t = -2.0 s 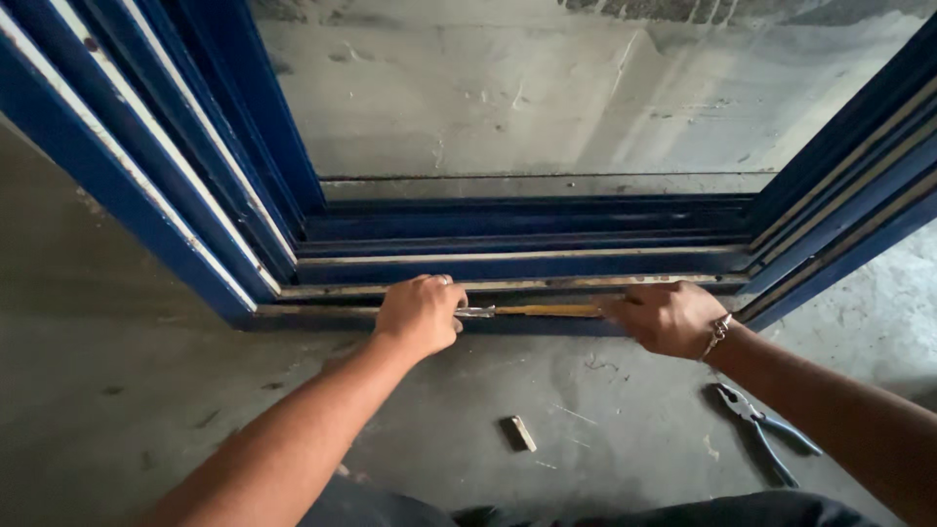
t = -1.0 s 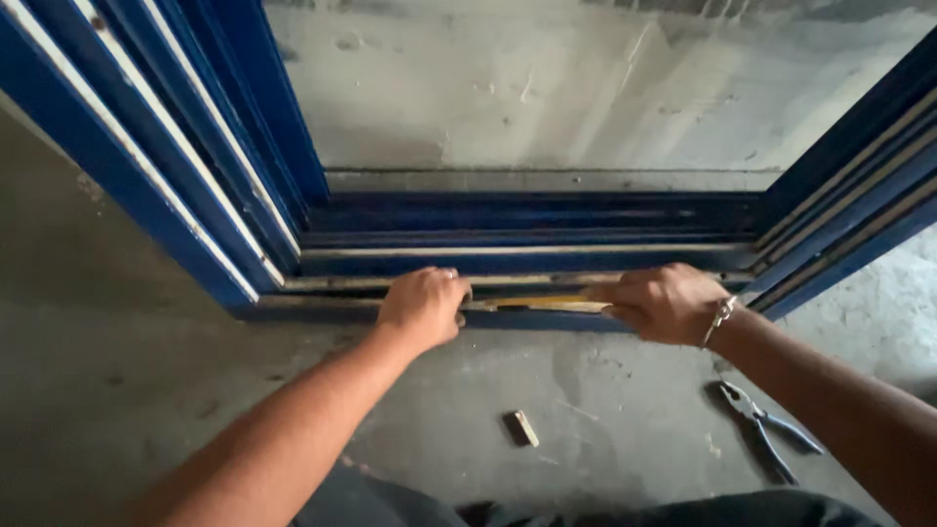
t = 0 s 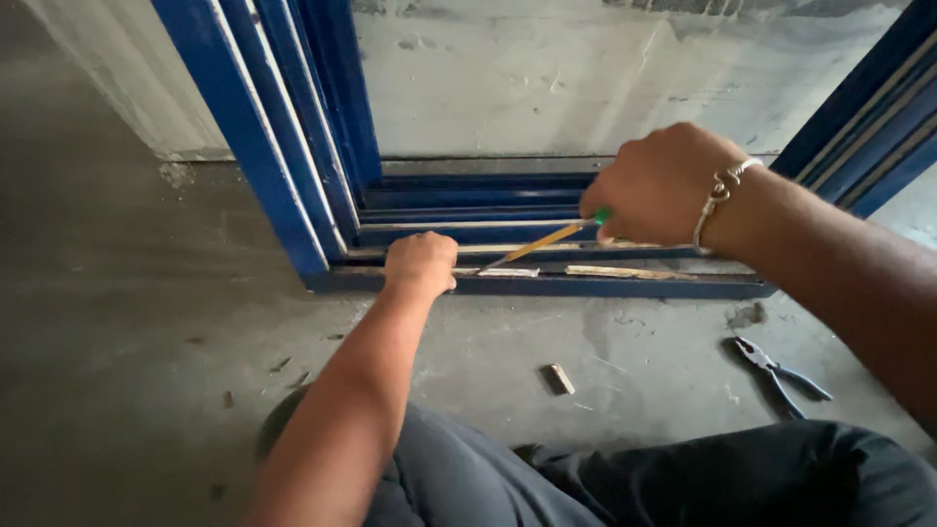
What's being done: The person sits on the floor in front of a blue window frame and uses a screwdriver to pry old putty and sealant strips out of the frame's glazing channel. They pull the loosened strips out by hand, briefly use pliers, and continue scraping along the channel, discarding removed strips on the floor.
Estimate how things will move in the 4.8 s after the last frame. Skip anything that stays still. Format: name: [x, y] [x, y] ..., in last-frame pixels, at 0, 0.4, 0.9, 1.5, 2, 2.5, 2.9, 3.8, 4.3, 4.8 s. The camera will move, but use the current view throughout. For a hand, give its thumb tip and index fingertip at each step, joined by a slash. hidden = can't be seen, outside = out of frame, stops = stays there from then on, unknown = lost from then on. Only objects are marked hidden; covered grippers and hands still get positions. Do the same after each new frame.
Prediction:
green-handled screwdriver with yellow shaft: [553, 237] [554, 269] [664, 215] [605, 304] [602, 231] [582, 229] [562, 215] [546, 205] [581, 224] [581, 219]
blue-handled pliers: [773, 369] [773, 369] [773, 369] [773, 369] [773, 369] [765, 369] [701, 323] [637, 398] [704, 239] [811, 162]
left hand: [447, 286]/[443, 268] [452, 274]/[452, 261] [457, 254]/[462, 257] [497, 256]/[504, 245] [612, 262]/[628, 222] [619, 248]/[577, 258] [603, 234]/[555, 254] [588, 215]/[552, 241] [616, 232]/[578, 253] [615, 229]/[583, 249]
right hand: [611, 241]/[599, 220] [614, 292]/[605, 267] [699, 247]/[703, 204] [646, 322]/[656, 311] [625, 217]/[627, 182] [757, 385]/[771, 369] [697, 317]/[674, 315] [611, 404]/[588, 397] [734, 265]/[741, 230] [727, 187]/[751, 176]

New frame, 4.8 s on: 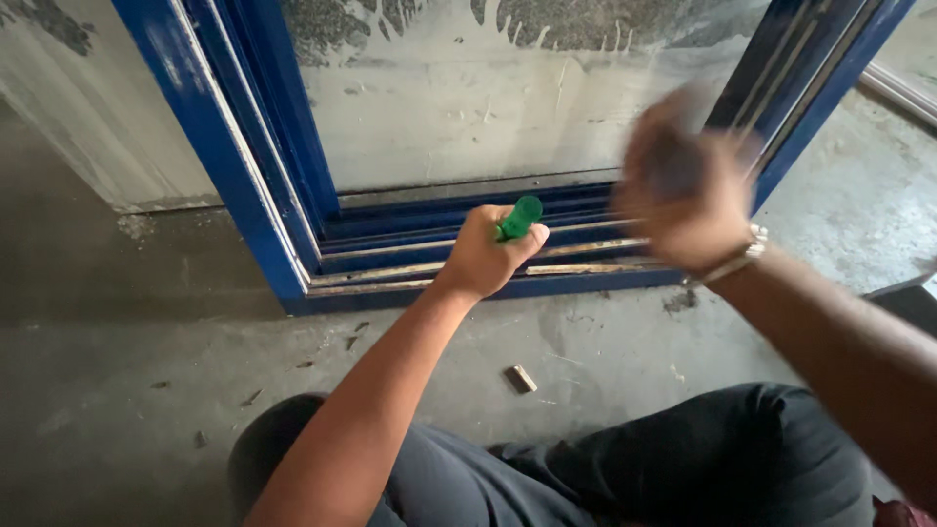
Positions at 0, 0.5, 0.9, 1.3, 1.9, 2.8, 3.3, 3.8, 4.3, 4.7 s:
green-handled screwdriver with yellow shaft: [515, 224] [515, 217] [509, 211] [514, 224] [515, 217] [512, 294] [544, 352] [532, 257] [551, 343] [538, 261]
blue-handled pliers: [674, 161] [637, 115] [751, 95] [550, 196] [618, 313] [615, 333] [613, 344] stops
left hand: [543, 229]/[520, 248] [540, 225]/[519, 242] [540, 221]/[510, 244] [543, 223]/[519, 247] [535, 260]/[522, 245] [436, 275]/[440, 277] [445, 287]/[438, 275] stops
right hand: [620, 186]/[636, 176] [618, 173]/[602, 145] [621, 215]/[602, 177] [598, 211]/[581, 171] [630, 315]/[634, 301] [548, 323]/[544, 303] [607, 419]/[587, 375] [586, 255]/[574, 240] [597, 395]/[585, 356] [585, 264]/[596, 263]

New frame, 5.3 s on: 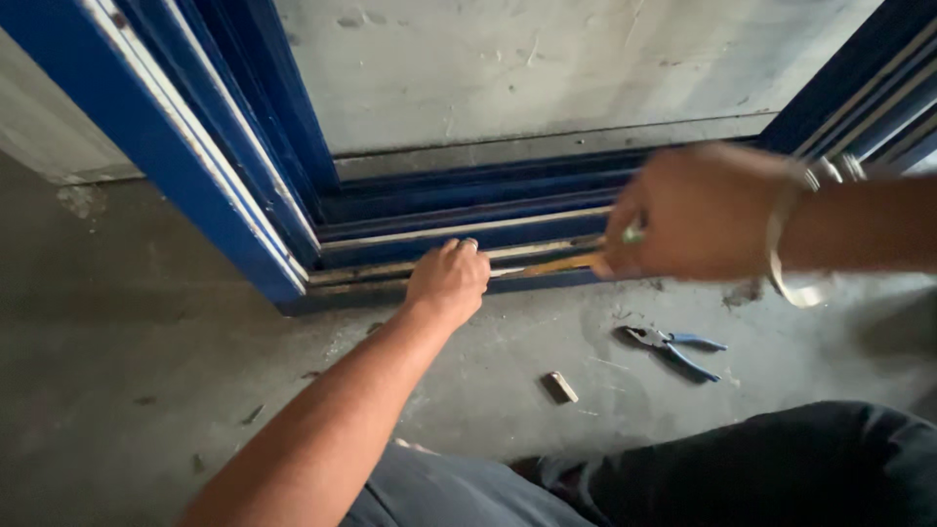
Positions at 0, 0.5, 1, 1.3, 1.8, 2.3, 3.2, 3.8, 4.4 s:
green-handled screwdriver with yellow shaft: [571, 263] [608, 330] [614, 310] [685, 272] [672, 252] [639, 263] [623, 253] [612, 256] [599, 262]
old off-white sealant strip: [398, 283] [398, 283] [398, 283] [398, 283] [398, 283] [398, 283] [493, 272] [482, 271] [482, 273]
right hand: [618, 258]/[623, 259] [664, 375]/[655, 347] [679, 346]/[661, 321] [758, 310]/[734, 273] [751, 263]/[724, 239] [698, 272]/[681, 253] [697, 263]/[681, 239] [679, 261]/[671, 240] [657, 266]/[664, 246]

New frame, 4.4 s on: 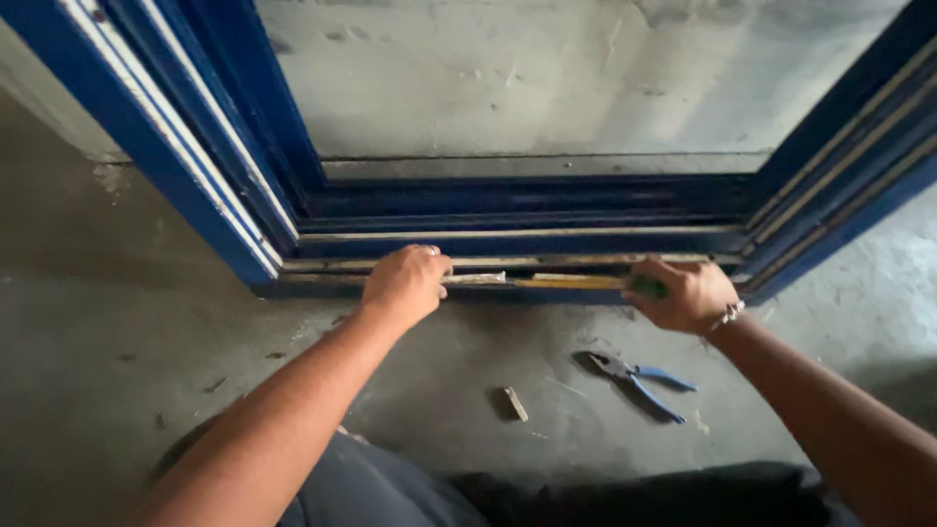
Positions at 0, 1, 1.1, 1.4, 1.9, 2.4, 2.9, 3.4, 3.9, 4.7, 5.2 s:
green-handled screwdriver with yellow shaft: [571, 284] [550, 287] [548, 288] [546, 276] [532, 281] [515, 267] [526, 275] [482, 275] [466, 275] [442, 265] [407, 273]
old off-white sealant strip: [451, 280] [453, 281] [454, 280] [453, 275] [457, 275] [456, 266] [391, 275] [395, 272] [391, 271] [397, 259] [394, 255]
left hand: [443, 291]/[441, 276] [441, 288]/[440, 277] [439, 288]/[438, 278] [438, 289]/[434, 276] [437, 282]/[439, 269] [445, 291]/[449, 265] [262, 302]/[229, 269] [265, 305]/[237, 282] [266, 302]/[236, 278] stops
right hand: [628, 293]/[637, 275] [613, 296]/[631, 279] [609, 298]/[627, 283] [594, 284]/[620, 269] [588, 293]/[607, 277] [563, 277]/[593, 254] [575, 291]/[585, 268] [533, 285]/[558, 270] [507, 288]/[535, 271] [492, 271]/[523, 254] [449, 284]/[478, 264]

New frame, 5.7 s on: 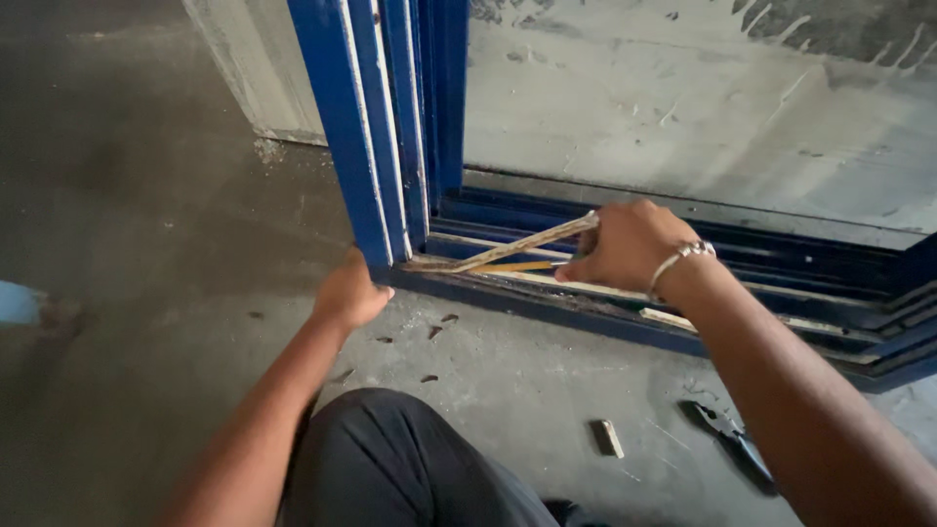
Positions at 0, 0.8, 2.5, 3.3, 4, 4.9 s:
green-handled screwdriver with yellow shaft: [520, 266] [565, 257] [668, 359] [597, 332] [588, 322] [615, 336]
old off-white sealant strip: [498, 253] [507, 234] [354, 324] stops
old off-white sealant strip: [676, 321] [676, 321] [676, 321] [676, 321] [676, 321] [708, 341]
left hand: [389, 289]/[364, 244] [421, 288]/[407, 260] [620, 387]/[612, 369] [549, 323]/[547, 322] [549, 314]/[546, 314] [583, 325]/[577, 327]
right hand: [559, 283]/[598, 266] [620, 263]/[653, 255] [813, 379]/[817, 362] [886, 360]/outside [885, 359]/outside [877, 361]/[925, 371]

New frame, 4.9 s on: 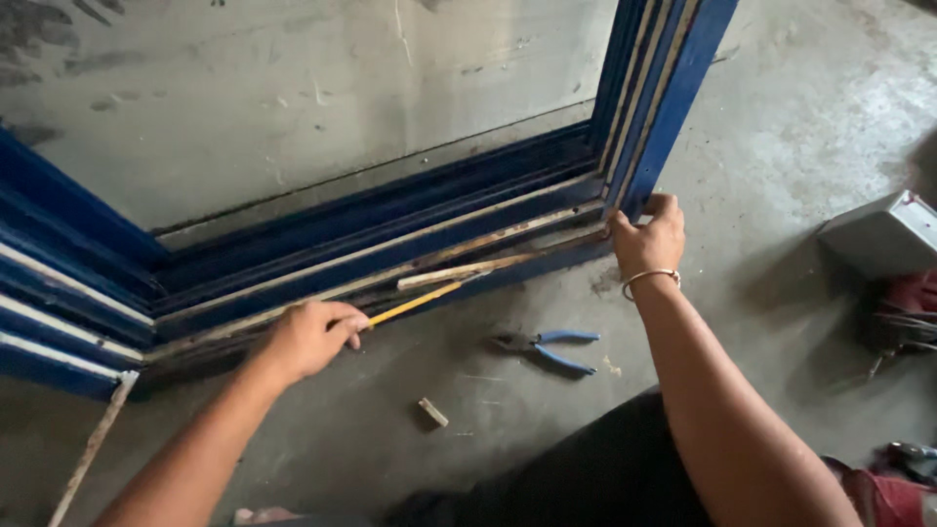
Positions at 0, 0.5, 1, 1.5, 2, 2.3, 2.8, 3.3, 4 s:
green-handled screwdriver with yellow shaft: [398, 310] [412, 299] [422, 286] [468, 240] [449, 301] [509, 229] [469, 241] [472, 176] [464, 246]
old off-white sealant strip: [495, 265] [495, 268] [496, 254] [508, 239] [516, 236] [511, 237] [499, 248] [497, 231] [490, 251]
left hand: [358, 319]/[361, 321] [390, 321]/[378, 309] [399, 302]/[382, 287] [429, 236]/[422, 233] [414, 314]/[395, 288] [457, 233]/[460, 203] [439, 268]/[418, 269] [442, 215]/[423, 214] [445, 283]/[425, 284]
right hand: [615, 213]/[647, 204] [611, 214]/[644, 204] [605, 215]/[639, 205] [605, 215]/[638, 205] [601, 216]/[637, 205] stops

